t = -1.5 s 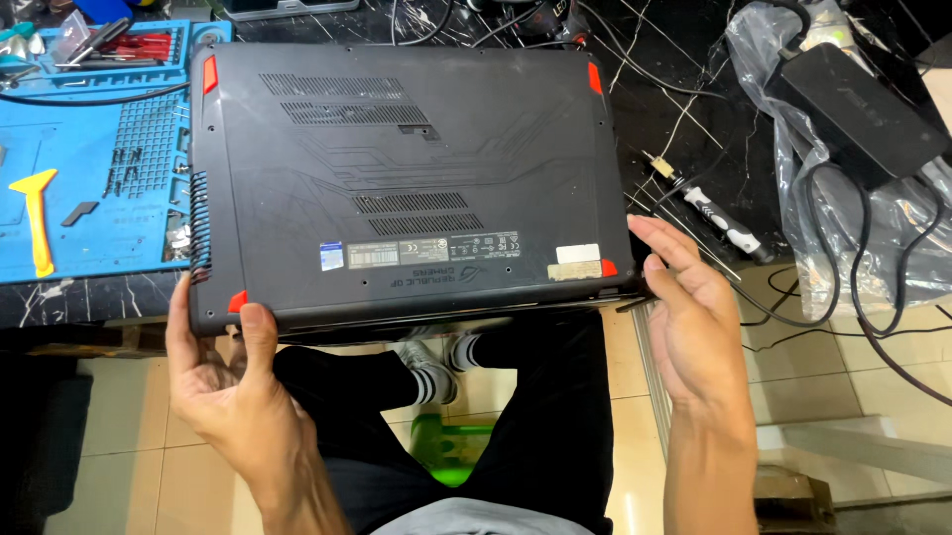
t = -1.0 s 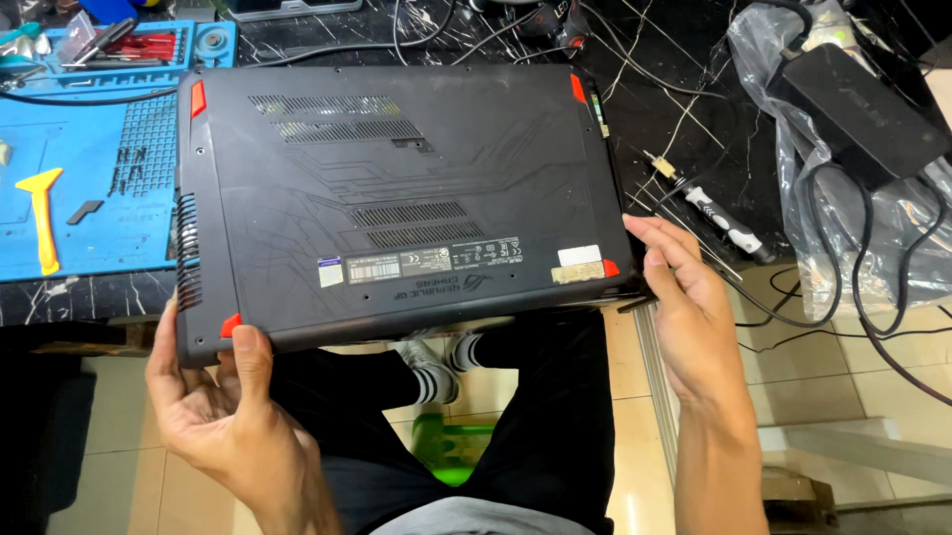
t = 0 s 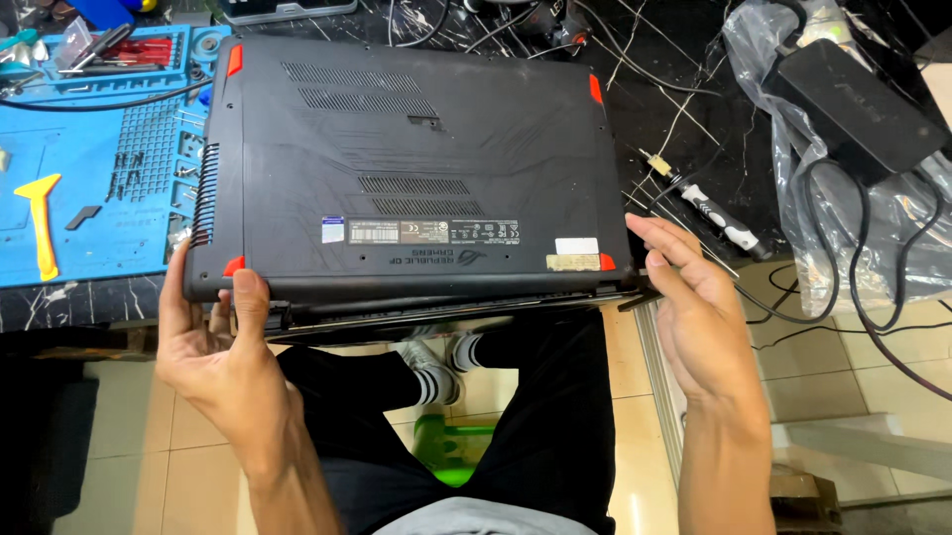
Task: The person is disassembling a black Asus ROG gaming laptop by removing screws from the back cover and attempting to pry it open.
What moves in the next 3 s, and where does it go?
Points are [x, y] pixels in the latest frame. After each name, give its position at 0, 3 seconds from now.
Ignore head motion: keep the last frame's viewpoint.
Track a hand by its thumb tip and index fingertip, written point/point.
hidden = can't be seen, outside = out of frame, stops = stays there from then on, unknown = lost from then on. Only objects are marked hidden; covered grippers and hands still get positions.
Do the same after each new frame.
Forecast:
black laptop back cover with red feet: [412, 178] [438, 191]
left hand: [245, 268]/[186, 244] [273, 302]/[169, 288]

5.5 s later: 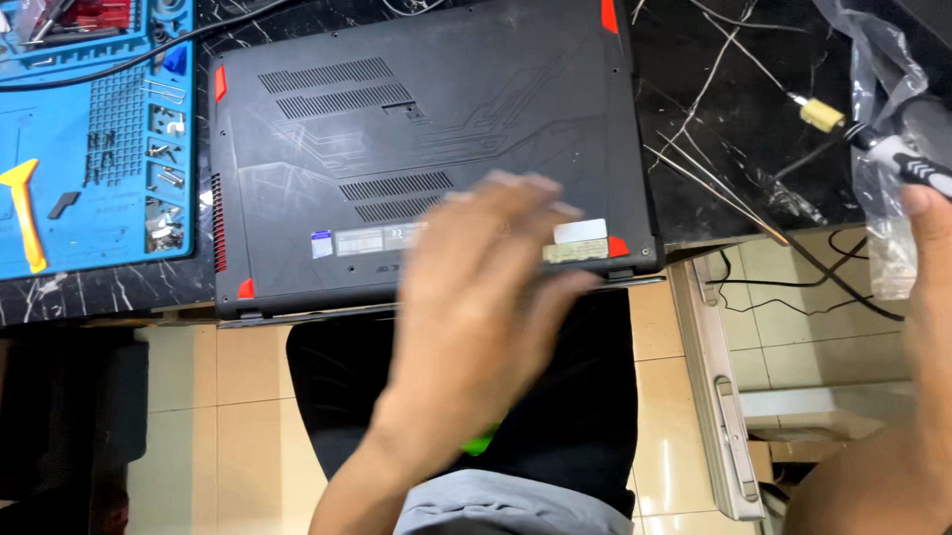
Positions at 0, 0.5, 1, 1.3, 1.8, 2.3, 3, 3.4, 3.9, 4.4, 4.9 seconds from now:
black and white screwdriver with yellow collar: hidden hidden hidden outside [856, 259] [842, 265] [807, 264] [805, 270] [802, 273] [803, 269] [793, 264]
metal tweezers: [721, 190] [673, 153] [734, 143] [555, 94] [547, 257] [553, 264] [614, 280] [625, 301] [619, 292] [632, 283] [628, 283]
left hand: [564, 254]/[544, 197] [716, 225]/[762, 190] [729, 138]/[757, 130] [594, 139]/[623, 113] [567, 252]/[555, 255] [570, 252]/[561, 257] [580, 303]/[577, 320] [614, 343]/[605, 370] [586, 346]/[588, 311] [608, 322]/[597, 321] [604, 334]/[605, 335]

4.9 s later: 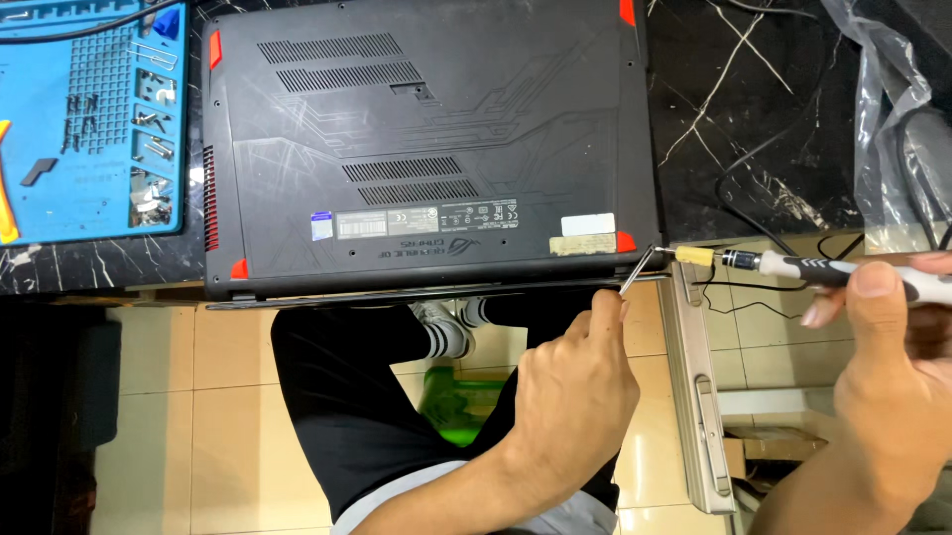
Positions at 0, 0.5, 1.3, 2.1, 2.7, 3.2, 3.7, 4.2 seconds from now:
black and white screwdriver with yellow collar: [796, 267] [800, 267] [794, 274] [786, 260] [778, 246] [732, 234] [762, 196] [757, 194]
left hand: [605, 329]/[606, 331] [602, 297]/[599, 343] [607, 312]/[598, 330] [610, 298]/[590, 319] [611, 297]/[590, 323] [610, 298]/[593, 312] stops
right hand: [885, 264]/[910, 265] [905, 272]/[866, 300] [886, 288]/[901, 281] unknown

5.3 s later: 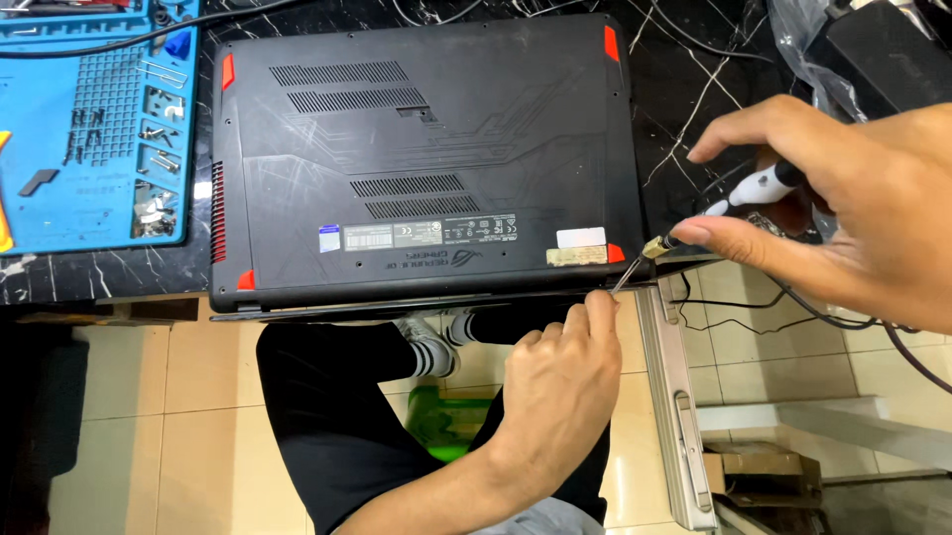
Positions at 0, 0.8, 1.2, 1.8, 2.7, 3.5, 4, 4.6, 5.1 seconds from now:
left hand: [608, 311]/[597, 335] [622, 289]/[594, 328] [622, 290]/[589, 332] [628, 290]/[588, 334] stops
right hand: [684, 236]/[705, 155] [713, 179]/[730, 162] [699, 180]/[733, 161] [732, 191]/[724, 152] [739, 200]/[720, 159] [715, 184]/[708, 154] [745, 205]/[724, 163] [734, 199]/[718, 176] [704, 192]/[746, 151]

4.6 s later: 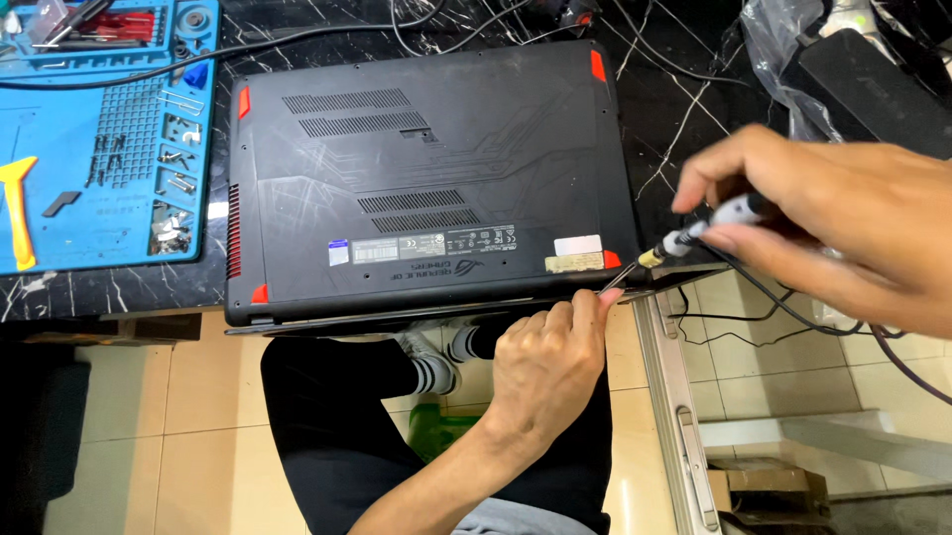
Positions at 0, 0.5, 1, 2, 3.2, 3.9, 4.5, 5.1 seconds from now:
black and white screwdriver with yellow collar: [707, 226] [710, 205] [705, 212] [714, 218] [712, 213] [717, 213] [718, 222] [728, 218]
left hand: [617, 293]/[580, 334] [620, 292]/[582, 337] [619, 290]/[580, 334] [616, 288]/[581, 317] [610, 287]/[597, 329] [615, 285]/[603, 334] [625, 305]/[594, 350] [625, 309]/[590, 346]
right hand: [711, 212]/[696, 190] [683, 205]/[720, 168] [702, 210]/[698, 172] [711, 216]/[709, 183] [705, 222]/[707, 182] [711, 221]/[712, 185] [723, 213]/[721, 192] [734, 208]/[735, 187]

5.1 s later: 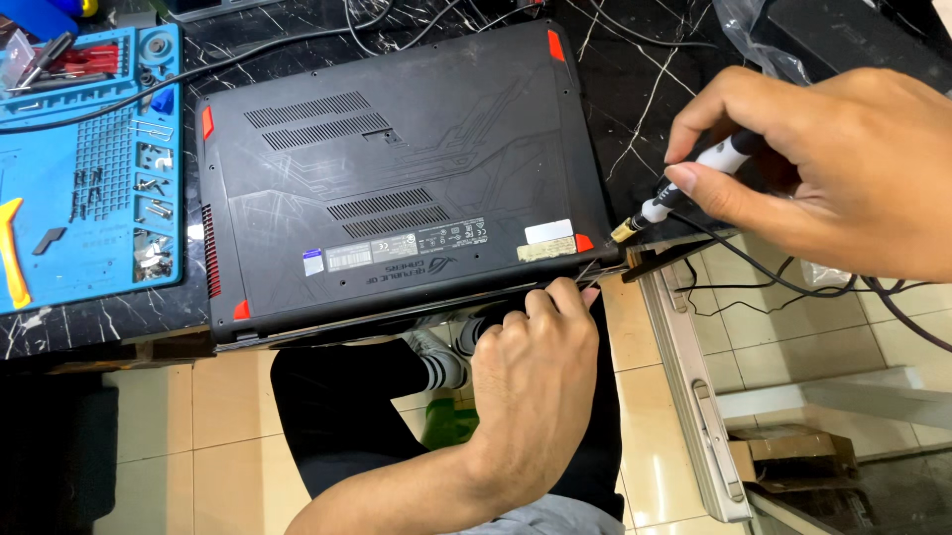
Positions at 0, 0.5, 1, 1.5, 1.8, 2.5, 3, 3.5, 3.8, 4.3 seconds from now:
black and white screwdriver with yellow collar: [684, 187] [690, 188] [690, 188] [697, 183] [696, 200] [703, 203] [706, 201] [701, 205] [705, 200] [710, 207]
left hand: [593, 290]/[562, 330] [596, 281]/[562, 316] [596, 268]/[572, 317] [575, 276]/[566, 331] [585, 287]/[556, 331] [593, 276]/[561, 317] [592, 267]/[571, 323] [600, 276]/[574, 330] [597, 277]/[570, 336] [592, 272]/[562, 330]
right hand: [688, 176]/[688, 154] [696, 173]/[697, 156] [696, 174]/[697, 157] [702, 170]/[706, 153] [698, 183]/[704, 179] [705, 184]/[716, 181] [706, 186]/[716, 183] [703, 189]/[714, 187] [707, 184]/[716, 177] [717, 189]/[728, 183]

